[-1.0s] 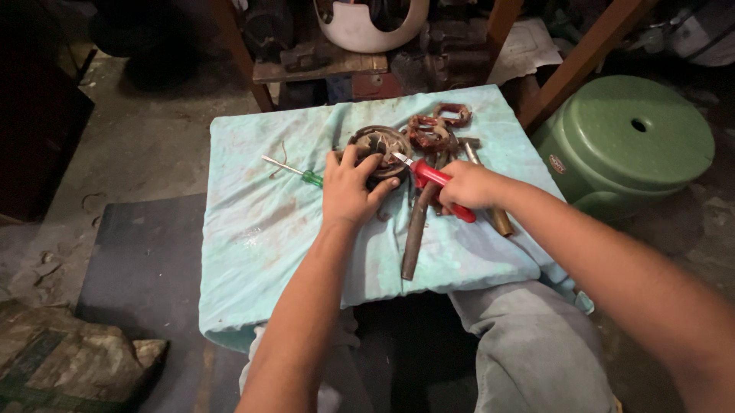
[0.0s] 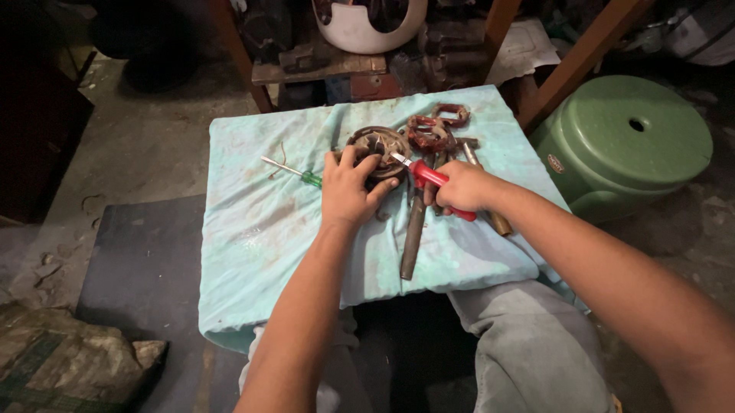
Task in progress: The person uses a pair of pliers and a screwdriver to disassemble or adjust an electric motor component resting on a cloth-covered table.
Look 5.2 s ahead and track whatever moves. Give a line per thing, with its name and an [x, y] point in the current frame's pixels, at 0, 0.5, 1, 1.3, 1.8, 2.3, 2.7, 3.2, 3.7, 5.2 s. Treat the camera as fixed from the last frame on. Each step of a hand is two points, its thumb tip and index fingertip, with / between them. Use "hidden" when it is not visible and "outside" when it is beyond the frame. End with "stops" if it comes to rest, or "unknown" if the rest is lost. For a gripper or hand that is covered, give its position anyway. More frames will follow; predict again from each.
right hand: [441, 201]/[431, 203] [444, 207]/[430, 204] [443, 206]/[431, 204] [442, 205]/[430, 204] [441, 205]/[431, 203] [442, 206]/[431, 203] [441, 204]/[433, 203] [441, 203]/[435, 203] [440, 209]/[438, 176] [431, 210]/[433, 197]

